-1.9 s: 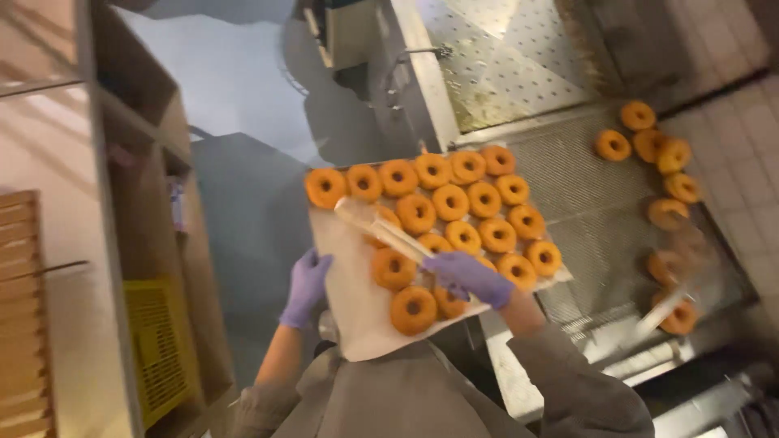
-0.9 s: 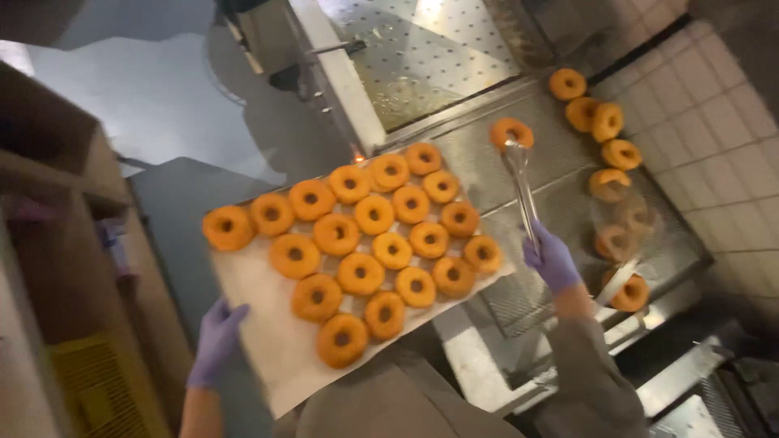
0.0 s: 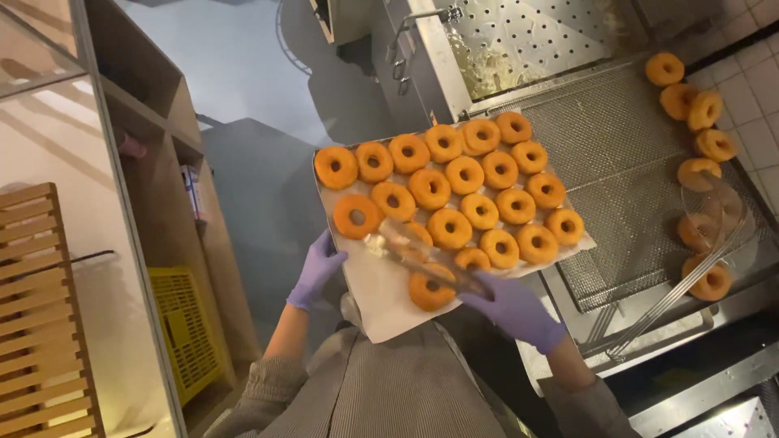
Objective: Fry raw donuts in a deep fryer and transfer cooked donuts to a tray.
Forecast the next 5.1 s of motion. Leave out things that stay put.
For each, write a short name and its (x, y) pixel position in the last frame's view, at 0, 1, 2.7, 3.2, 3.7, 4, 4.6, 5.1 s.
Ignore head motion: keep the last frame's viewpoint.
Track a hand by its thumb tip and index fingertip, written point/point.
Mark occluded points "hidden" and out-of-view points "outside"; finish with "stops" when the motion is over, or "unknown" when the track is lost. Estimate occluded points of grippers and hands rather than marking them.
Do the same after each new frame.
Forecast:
paper-lined tray of donuts: (444, 221) (446, 219) hidden hidden (401, 208) (415, 211) (431, 217) (435, 224)
metal tongs: (426, 264) (402, 245) (669, 320) (722, 347) (727, 317) (631, 271) (622, 250) (609, 227)
wire skimmer: (708, 237) (708, 237) (704, 252) (745, 264) (737, 174) stops
fried donut: (357, 217) (353, 207) hidden hidden (323, 206) (336, 203) (349, 207) (343, 217)
fried donut: (699, 231) (699, 231) (745, 241) (681, 219) (681, 219) (681, 219) (630, 189) (614, 166)
fried donut: (722, 203) (722, 203) (732, 220) (651, 219) stops
fried donut: (699, 174) (699, 174) (703, 186) (663, 182) stops
darker fried donut: (706, 277) (706, 277) (721, 281) (672, 279) stops
right hand: (460, 298)/(469, 276) (427, 279)/(444, 265) (646, 365)/(655, 372) (700, 370)/(693, 375) (702, 359)/(677, 361) (640, 297)/(615, 300) (636, 270)/(612, 278) (625, 258)/(606, 264)

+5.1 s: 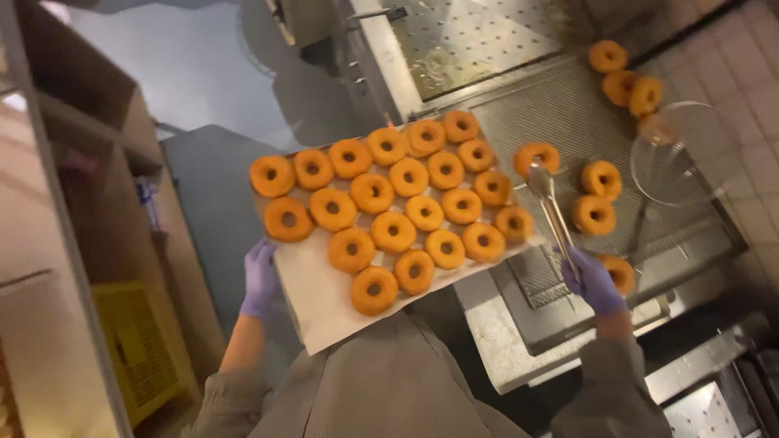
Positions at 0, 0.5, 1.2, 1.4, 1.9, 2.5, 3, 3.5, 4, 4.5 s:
paper-lined tray of donuts: (387, 223) (398, 218) (381, 217) (381, 220) (393, 206) (382, 201) (385, 203) (374, 173) (267, 47) outside
metal tongs: (554, 219) (364, 314) (586, 263) (591, 262) (432, 334) (473, 334) (552, 302) (555, 301) hidden hidden
fried donut: (288, 220) (298, 222) (292, 214) (290, 214) (295, 208) (290, 202) (301, 202) (287, 160) (178, 77) outside
fried donut: (537, 161) (282, 281) (313, 260) (310, 260) (308, 254) (301, 252) (312, 249) (257, 185) (184, 59) outside
fried donut: (594, 215) (594, 215) (601, 212) (609, 220) (381, 288) (332, 295) (342, 289) (324, 252) (272, 142) outside
left hand: (274, 248)/(280, 248) (284, 247)/(295, 240) (272, 242)/(276, 247) (272, 243)/(276, 248) (279, 234)/(286, 234) (278, 233)/(286, 226) (289, 230)/(298, 214) (266, 184)/(278, 162) (187, 106)/(188, 92) (111, 2)/outside
right hand: (571, 249)/(554, 255) (417, 334)/(423, 355) (585, 280)/(568, 285) (584, 279)/(570, 284) (486, 364)/(473, 372) (511, 378)/(496, 381) (512, 321)/(557, 339) (438, 239)/(432, 227) (354, 83)/(347, 71) outside

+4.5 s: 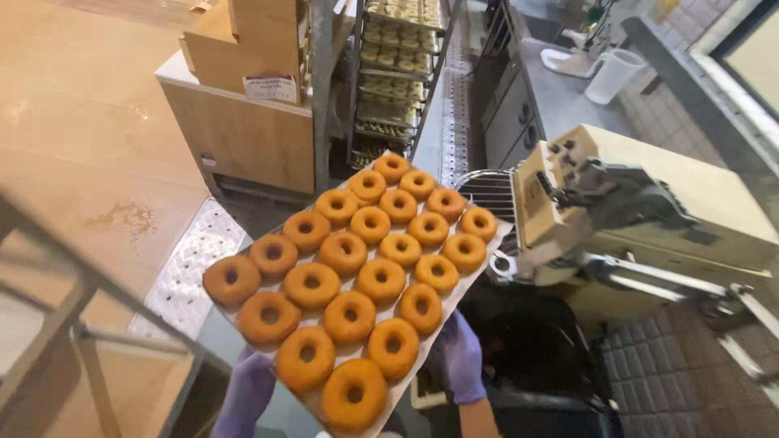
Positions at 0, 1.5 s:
paper-lined tray of donuts: (355, 290) (394, 10)
fried donut: (269, 316) (367, 40)
fried donut: (306, 358) (408, 52)
fried donut: (354, 395) (450, 56)
left hand: (270, 365)/(275, 355) (392, 45)/(382, 35)
right hand: (460, 323)/(443, 308) (480, 24)/(460, 24)

